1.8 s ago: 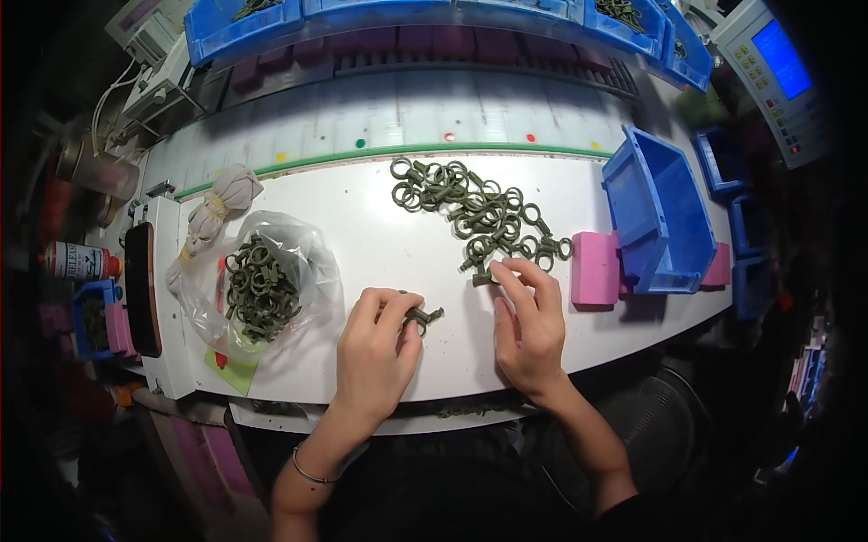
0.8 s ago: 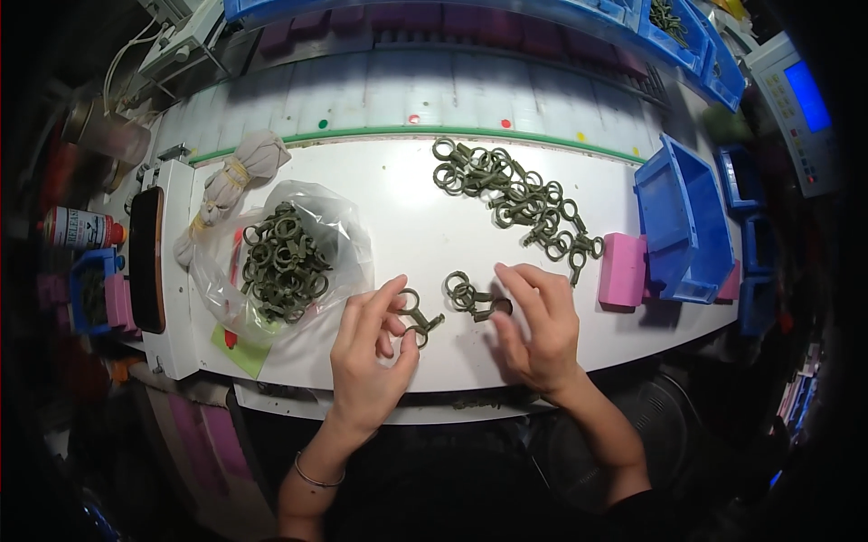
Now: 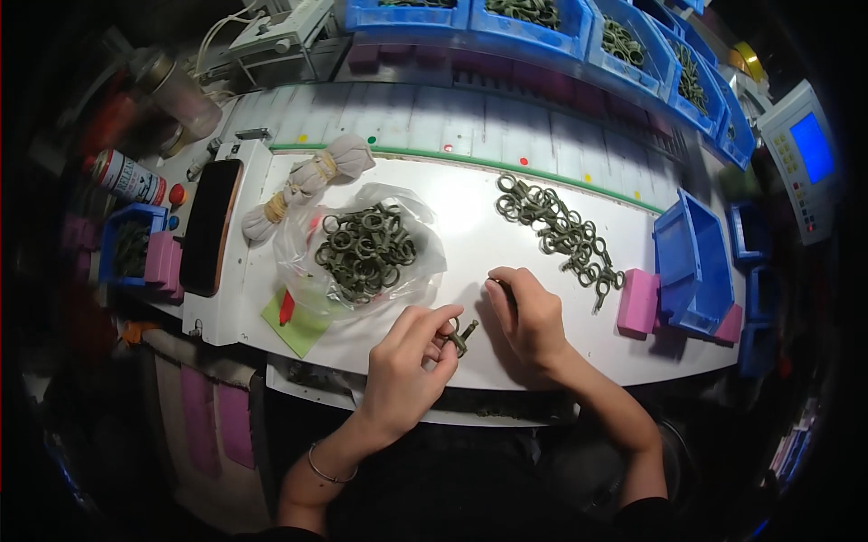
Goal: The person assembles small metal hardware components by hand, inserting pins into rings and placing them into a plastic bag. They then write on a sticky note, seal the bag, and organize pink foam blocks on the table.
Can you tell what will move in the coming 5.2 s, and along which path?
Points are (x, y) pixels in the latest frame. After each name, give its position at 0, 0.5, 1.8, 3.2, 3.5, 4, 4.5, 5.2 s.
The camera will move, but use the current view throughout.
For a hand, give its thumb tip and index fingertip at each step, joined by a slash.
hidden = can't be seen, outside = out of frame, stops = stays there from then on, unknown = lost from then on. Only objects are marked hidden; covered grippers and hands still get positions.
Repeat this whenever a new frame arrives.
bunch of green rings: (456, 336) (341, 243) hidden hidden hidden hidden hidden hidden
bunch of green rings: hidden hidden (493, 312) (337, 249) hidden hidden hidden hidden
bunch of green rings: hidden hidden hidden hidden hidden (529, 309) (511, 272) (485, 297)
bunch of green rings: hidden hidden hidden hidden (610, 243) (576, 272) (574, 292) (588, 312)
left hand: (445, 343)/(458, 308) (346, 260)/(337, 217) (520, 305)/(508, 313) (353, 244)/(349, 238) (404, 256)/(404, 239) (526, 323)/(529, 310) (540, 271)/(533, 255) (515, 293)/(508, 294)
right hand: (488, 288)/(494, 278) (359, 224)/(373, 197) (580, 318)/(600, 284) (357, 222)/(369, 207) (556, 245)/(550, 223) (570, 299)/(582, 269) (556, 298)/(578, 285) (587, 281)/(555, 288)

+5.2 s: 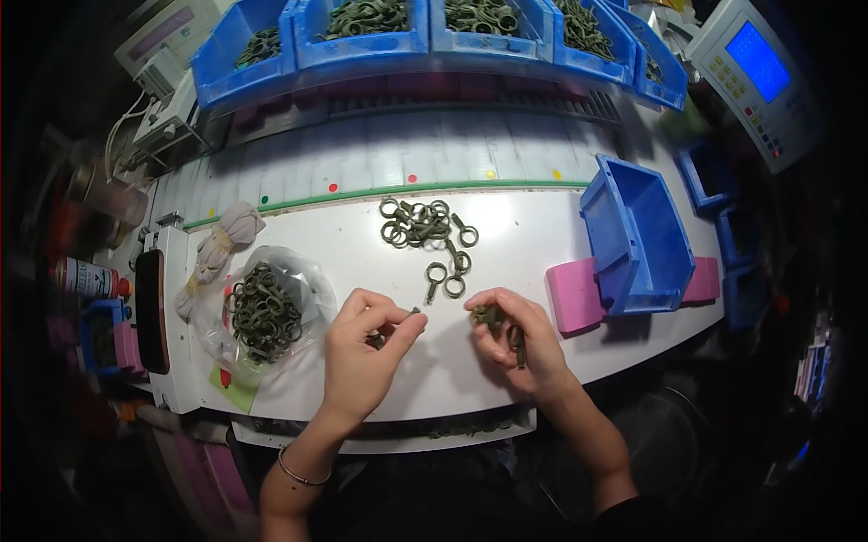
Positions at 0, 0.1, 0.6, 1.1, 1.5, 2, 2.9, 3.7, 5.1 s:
bunch of green rings: (384, 333) (348, 348) (245, 334) hidden hidden hidden hidden hidden hidden
bunch of green rings: (499, 328) (470, 335) (276, 340) (231, 307) hidden hidden hidden hidden hidden
bunch of green rings: hidden hidden hidden (429, 263) (458, 255) (463, 275) (520, 282) (377, 293) hidden
bunch of green rings: hidden hidden hidden hidden hidden hidden (432, 220) (230, 301) hidden
left hand: (415, 323)/(410, 325) (385, 329)/(387, 334) (228, 323)/(248, 312) (261, 315)/(249, 291) (414, 316)/(420, 293) (410, 300)/(418, 281) (435, 229)/(434, 215) (258, 276)/(259, 275) (388, 325)/(389, 311)
right hand: (500, 290)/(465, 306) (485, 280)/(433, 307) (307, 261)/(272, 320) (264, 300)/(264, 280) (484, 246)/(471, 232) (450, 300)/(459, 268) (555, 237)/(499, 263) (432, 206)/(350, 265) (465, 337)/(469, 284)

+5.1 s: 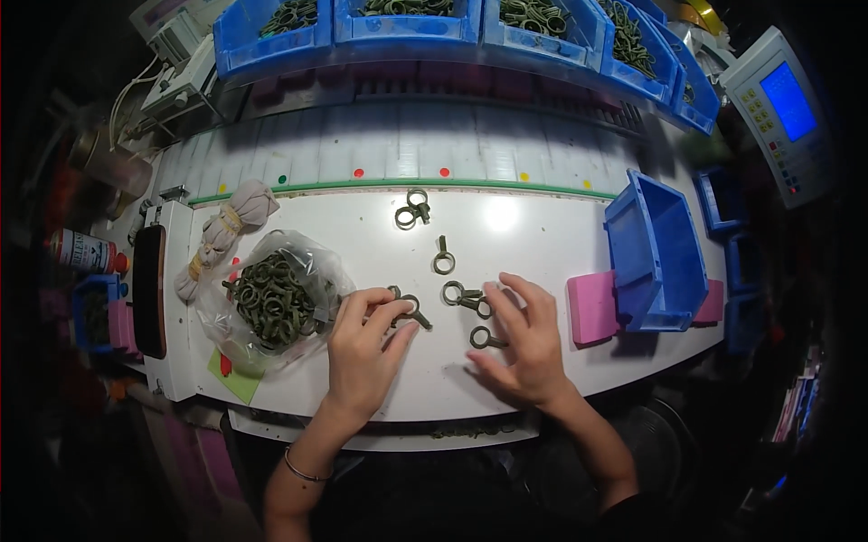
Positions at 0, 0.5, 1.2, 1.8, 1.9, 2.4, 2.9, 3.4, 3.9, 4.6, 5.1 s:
bunch of green rings: (407, 309) (405, 311) (405, 315) (402, 317) (405, 322) (394, 339) (262, 310) hidden hidden hidden hidden
bunch of green rings: (473, 302) (470, 297) (518, 310) (489, 334) (491, 337) (476, 332) (304, 303) hidden hidden hidden hidden
bunch of green rings: (414, 210) (414, 210) (414, 210) (414, 210) (414, 210) (414, 210) (414, 210) (414, 210) (443, 201) (438, 217) (435, 230)
left hand: (403, 322)/(406, 307) (383, 319)/(382, 293) (407, 325)/(408, 311) (410, 337)/(399, 287) (409, 339)/(402, 293) (403, 352)/(390, 305) (285, 316)/(249, 266) (261, 325)/(235, 295) (255, 334)/(220, 300) (277, 291)/(246, 267) (231, 314)/(230, 308)
right hand: (481, 340)/(492, 288) (468, 312)/(474, 302) (527, 286)/(508, 301) (487, 348)/(495, 331) (488, 344)/(494, 330) (490, 322)/(457, 312) (308, 280)/(300, 277) (391, 247)/(412, 199) (438, 200)/(451, 191) (424, 173)/(428, 177) (431, 188)/(417, 212)

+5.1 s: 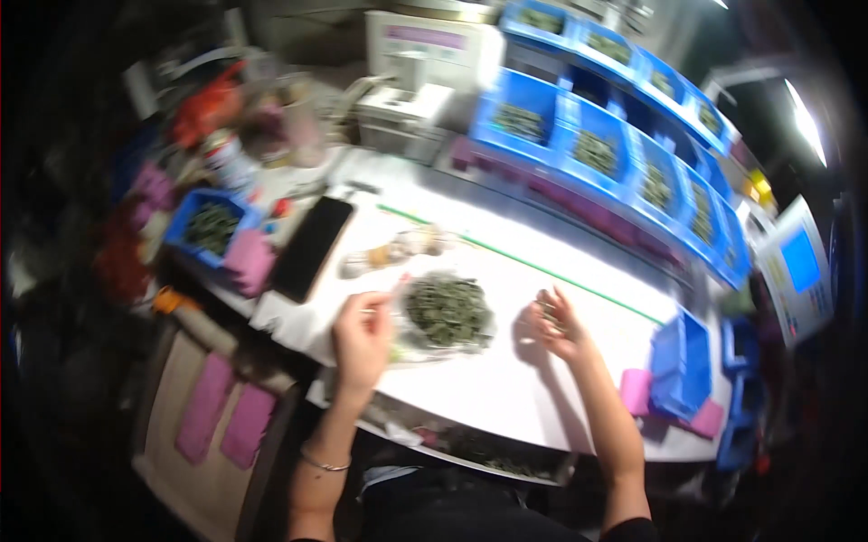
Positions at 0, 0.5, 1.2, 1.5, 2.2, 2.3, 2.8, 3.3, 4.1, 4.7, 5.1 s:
clear plastic bag of green rings: (445, 313) (445, 313) (479, 297) (486, 317) stops
green sticky note pad: (367, 352) (367, 352) (367, 352) (367, 352) (382, 355) (387, 367) (395, 386) (395, 403) (376, 351) stops
small green paper slip: hidden hidden hidden hidden hidden hidden hidden (413, 378) (404, 370) (395, 342) (395, 342)
red marker pen: (403, 283) (403, 283) (403, 283) (403, 283) (403, 283) (403, 283) (403, 283) (403, 283) (388, 314) (438, 363) (428, 377)
red pen cap: (355, 333) (355, 333) (355, 333) (355, 333) (355, 333) (355, 333) (355, 333) (355, 333) (359, 321) (396, 390) (385, 398)
bunch of green rings: (548, 316) (458, 293) hidden hidden hidden hidden hidden hidden hidden hidden hidden
left hand: (385, 307)/(387, 302) (430, 322)/(427, 301) (421, 271)/(415, 266) (377, 315)/(369, 305) (401, 387)/(367, 340) (403, 396)/(370, 348) (398, 388)/(394, 375) (404, 384)/(401, 378) (367, 327)/(362, 309) (414, 385)/(398, 375) (420, 389)/(398, 392)
right hand: (554, 287)/(540, 299) (450, 295)/(457, 284) (565, 253)/(551, 258) (561, 298)/(562, 278) (419, 373)/(414, 343) (424, 383)/(419, 354) (419, 392)/(424, 365) (415, 390)/(420, 380) (411, 369)/(414, 362) (417, 381)/(403, 342) (441, 396)/(437, 363)

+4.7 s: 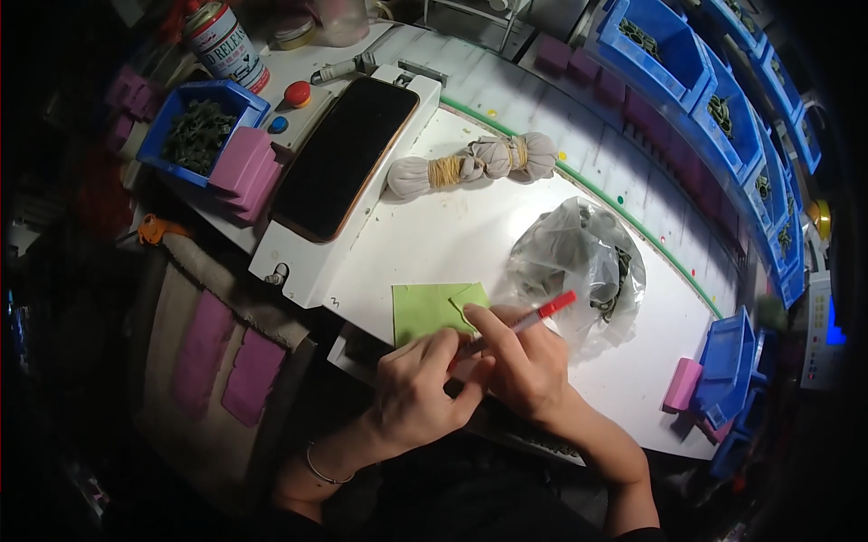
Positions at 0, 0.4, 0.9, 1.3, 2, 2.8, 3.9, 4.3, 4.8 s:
small green paper slip: (468, 305) (468, 305) (468, 305) (468, 305) (468, 305) (487, 338) (479, 334) (455, 315) (464, 321)
red marker pen: (513, 329) (494, 346) (660, 375) (519, 271) (529, 302) (540, 365) (523, 368) (504, 355) (529, 367)
red pen cap: (454, 363) (435, 371) (400, 355) hidden hidden hidden (459, 387) (440, 385) hidden
left hand: (481, 360)/(460, 345) (488, 367)/(455, 364) (464, 348)/(441, 341) (449, 329)/(428, 286) (464, 335)/(443, 299) (455, 357)/(472, 336) (460, 362)/(466, 341) (447, 354)/(448, 345) (439, 382)/(449, 366)
right hand: (481, 349)/(476, 303) (518, 384)/(530, 349) (656, 372)/(628, 359) (496, 317)/(487, 289) (503, 347)/(488, 323) (503, 396)/(513, 353) (499, 350)/(508, 328) (471, 340)/(478, 311) (485, 333)/(493, 341)

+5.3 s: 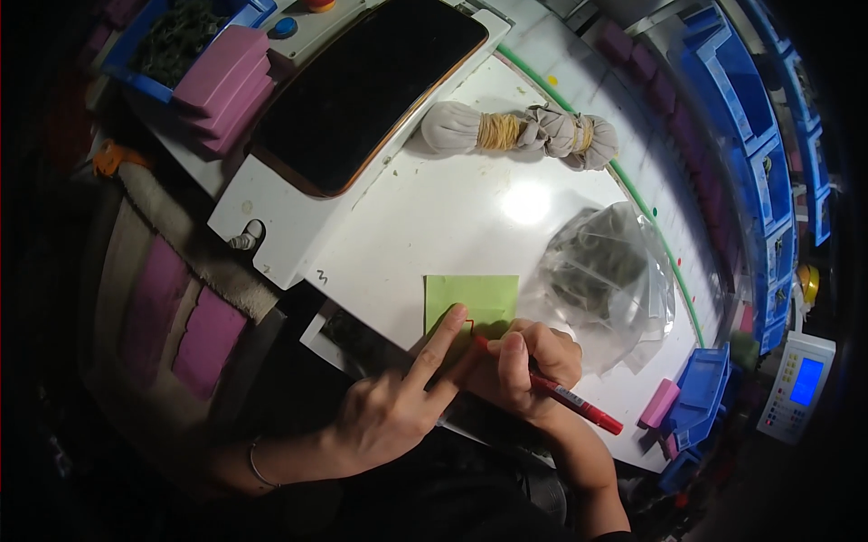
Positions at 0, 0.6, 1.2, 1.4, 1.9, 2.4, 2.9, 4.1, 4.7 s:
clear plastic bag of green rings: (604, 280) (604, 280) (604, 280) (604, 280) (604, 280) (604, 280) (604, 280) (620, 287) (622, 289)
small green paper slip: (483, 327) (481, 330) (478, 323) (465, 328) (484, 318) (653, 306) (638, 318) stops
red marker pen: (556, 392) (560, 386) (509, 368) (501, 372) (496, 375) (641, 377) (651, 515) (448, 296) (448, 296)
red pen cap: hidden hidden (429, 407) (427, 404) (422, 398) (457, 415) (513, 426) (412, 352) (412, 352)
left hand: (427, 383)/(460, 357) (434, 382)/(462, 358) (439, 366)/(461, 343) (431, 363)/(453, 341) (420, 357)/(457, 337) (466, 361)/(476, 340) (509, 391)/(537, 350) (605, 327)/(624, 291) (659, 330)/(674, 265)
right hand: (499, 332)/(505, 350) (516, 335)/(515, 333) (486, 322)/(500, 307) (475, 328)/(495, 311) (476, 329)/(493, 317) (636, 320)/(654, 319) (614, 454)/(605, 441) (626, 330)/(652, 295) (660, 288)/(662, 219)

